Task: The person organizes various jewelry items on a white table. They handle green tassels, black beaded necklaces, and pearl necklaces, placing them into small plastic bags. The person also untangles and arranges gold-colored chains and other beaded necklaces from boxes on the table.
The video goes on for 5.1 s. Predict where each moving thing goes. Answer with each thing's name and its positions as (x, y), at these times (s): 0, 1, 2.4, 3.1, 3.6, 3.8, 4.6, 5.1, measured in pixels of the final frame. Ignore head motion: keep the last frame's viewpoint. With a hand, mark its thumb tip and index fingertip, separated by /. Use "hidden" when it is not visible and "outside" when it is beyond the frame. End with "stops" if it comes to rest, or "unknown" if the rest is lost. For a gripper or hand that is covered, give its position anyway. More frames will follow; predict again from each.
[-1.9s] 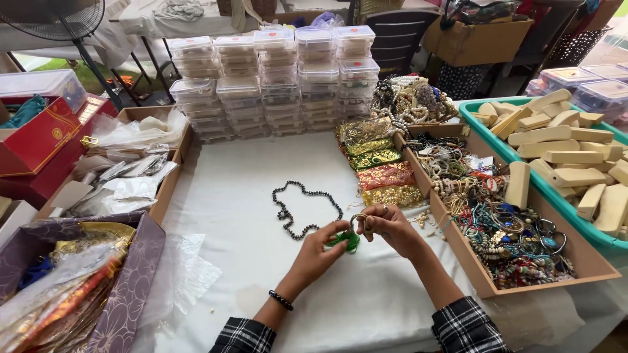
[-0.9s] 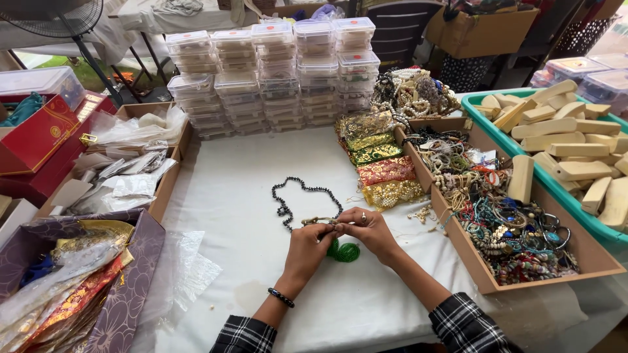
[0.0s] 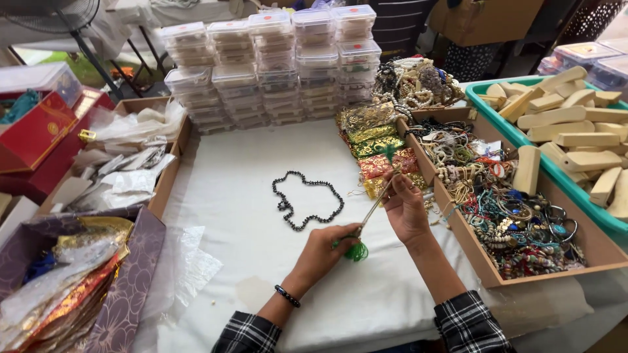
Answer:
green bead necklace with gold cord and tassel: (358, 240) (345, 186) (326, 219) stops
left hand: (355, 241)/(360, 225) (312, 202)/(317, 201) (311, 199)/(311, 192) (306, 213)/(305, 208) (306, 206)/(310, 192) (310, 208)/(315, 199) (310, 203)/(307, 209) (311, 203)/(301, 187)
right hand: (396, 179)/(394, 175) (401, 123)/(395, 120) (327, 203)/(325, 201) (324, 219)/(321, 218) (336, 211)/(332, 213) (337, 207)/(333, 210) (331, 210)/(327, 208) (331, 205)/(326, 204)

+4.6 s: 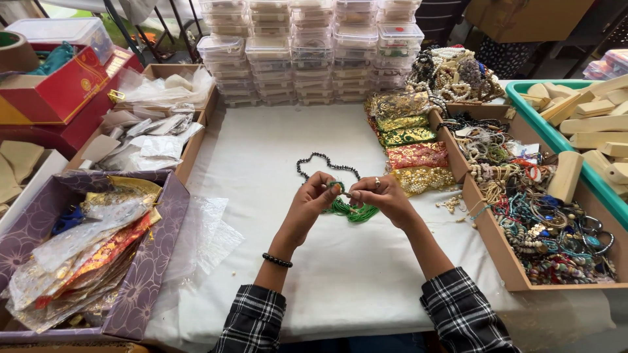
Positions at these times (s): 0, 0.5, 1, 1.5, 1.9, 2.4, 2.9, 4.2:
green bead necklace with gold cord and tassel: (351, 206) (351, 205) (348, 204) (342, 202) (341, 203) stops
left hand: (337, 186)/(332, 192) (339, 185)/(329, 169) (331, 182)/(330, 165) (309, 171)/(307, 163) (298, 167)/(292, 159) (293, 167)/(294, 158) (269, 164)/(268, 158) (263, 164)/(259, 164)

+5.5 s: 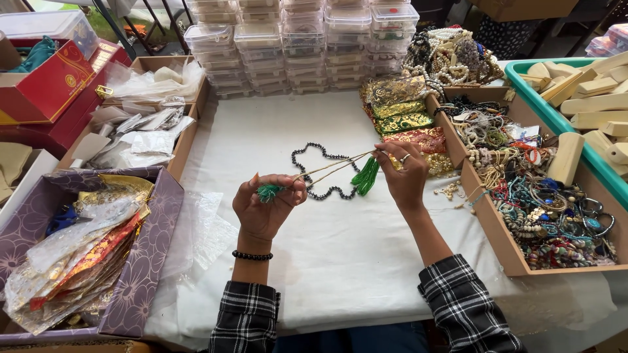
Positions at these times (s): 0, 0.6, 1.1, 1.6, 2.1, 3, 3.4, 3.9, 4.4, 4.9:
green bead necklace with gold cord and tassel: (353, 172) (356, 171) (362, 165) (371, 165) (379, 171) (388, 174) stops
black beaded necklace: (325, 171) (325, 171) (325, 171) (325, 171) (327, 174) (328, 183) (325, 183) (322, 179) stops
pale pink beaded necklace: hidden hidden hidden hidden hidden hidden hidden (508, 167) (326, 213) (309, 211)
left hand: (252, 178)/(288, 181) (245, 166)/(288, 192) (250, 166)/(281, 175) (306, 180)/(288, 158) (333, 208)/(327, 192) (334, 210)/(323, 214) (332, 212)/(319, 215) (333, 211)/(321, 213) (341, 205)/(346, 199) (300, 172)/(337, 169)
right hand: (373, 152)/(377, 145) (375, 151)/(380, 144) (382, 147)/(388, 139) (389, 144)/(394, 139) (400, 142)/(404, 138) (423, 142)/(433, 131) (448, 162)/(456, 149) (531, 143)/(542, 141) (326, 217)/(320, 220) (340, 219)/(337, 219)

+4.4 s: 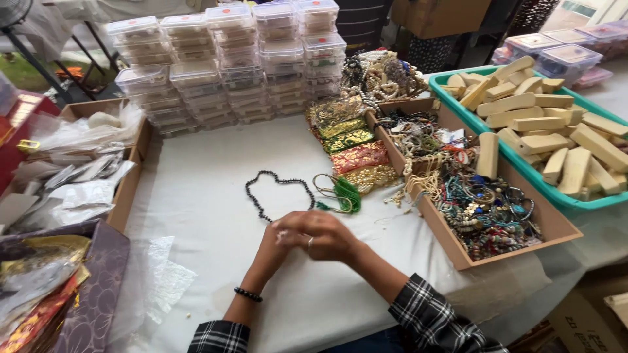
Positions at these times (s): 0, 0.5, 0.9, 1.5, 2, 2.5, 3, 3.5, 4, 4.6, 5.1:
pale pink beaded necklace: (285, 235) (269, 236) (318, 234) (309, 220) (307, 220) (301, 221) (291, 206) (309, 228) (302, 216) (312, 219) (341, 206)
left hand: (301, 225)/(306, 217) (253, 199)/(290, 191) (283, 209)/(293, 219) (289, 209)/(301, 219) (277, 198)/(311, 202) (273, 197)/(307, 208) (247, 193)/(283, 182) (284, 199)/(319, 219) (250, 194)/(310, 207) (276, 207)/(290, 211) (91, 234)/(50, 217)
right hand: (286, 239)/(279, 243) (303, 238)/(300, 239) (358, 167)/(354, 172) (316, 201)/(315, 197) (314, 215)/(308, 207) (317, 201)/(314, 194) (314, 217)/(310, 212) (314, 213)/(309, 205) (321, 209)/(305, 178) (324, 208)/(317, 196) (341, 201)/(337, 188)

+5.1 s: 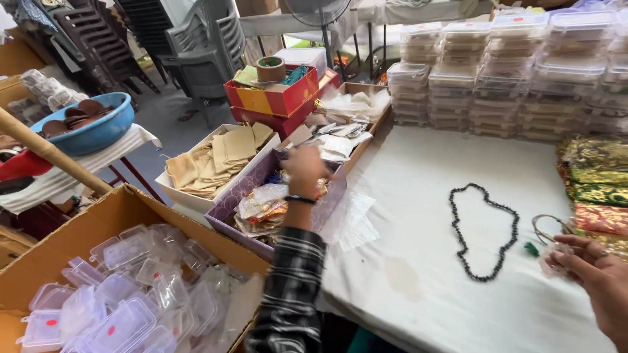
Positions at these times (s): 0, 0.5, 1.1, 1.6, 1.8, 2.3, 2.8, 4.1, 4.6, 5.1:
black beaded necklace: (483, 231) (483, 231) (483, 231) (483, 231) (483, 231) (483, 231) (483, 231) (483, 231) (483, 231) (458, 216)
pale pink beaded necklace: (554, 262) (556, 259) (519, 244) (530, 226) hidden hidden hidden (490, 231) (481, 257) (426, 219)
silver-white organza pouch: hidden (310, 167) (461, 238) (482, 227) (472, 217) (477, 216) (479, 212) (471, 222) (480, 228) (421, 190)
left hand: (329, 172)/(315, 151) (319, 153)/(316, 150) (484, 221)/(482, 232) (463, 196)/(450, 190) (506, 227)/(492, 235) (478, 229)/(475, 221) (495, 240)/(497, 228) (484, 235)/(486, 215) (487, 231)/(483, 208) (413, 173)/(405, 155)
right hand: (559, 256)/(559, 241) (561, 251)/(558, 241) (502, 247)/(501, 230) (517, 213)/(515, 219) (512, 208)/(509, 212) (517, 226)/(517, 226) (509, 226)/(506, 230) (500, 223)/(503, 197) (513, 221)/(510, 206) (484, 281)/(489, 278)

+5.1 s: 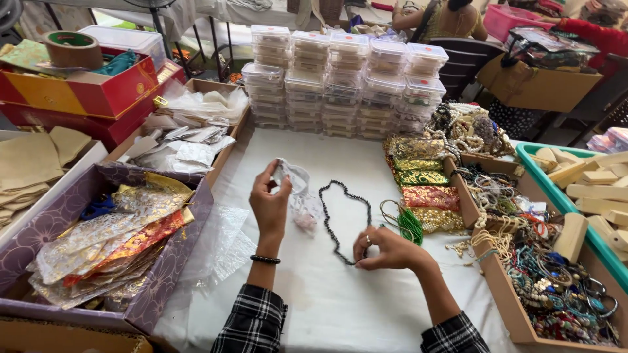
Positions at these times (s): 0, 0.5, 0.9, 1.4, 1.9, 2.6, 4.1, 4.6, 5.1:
black beaded necklace: (345, 222) (348, 250) (336, 261) (326, 286) (349, 220) (337, 238) (352, 177) (359, 222) (347, 230)
left hand: (288, 178)/(278, 161) (290, 181)/(280, 162) (294, 182)/(285, 163) (293, 181)/(283, 162) (293, 182)/(283, 163) (292, 182)/(283, 163) (297, 183)/(288, 163) (299, 184)/(291, 163) (306, 191)/(298, 163)
right hand: (359, 267)/(361, 263) (375, 224)/(365, 206) (380, 232)/(364, 229) (371, 299)/(370, 304) (372, 170)/(368, 172) (359, 258)/(357, 267) (370, 178)/(365, 168) (374, 202)/(374, 196) (364, 233)/(353, 221)

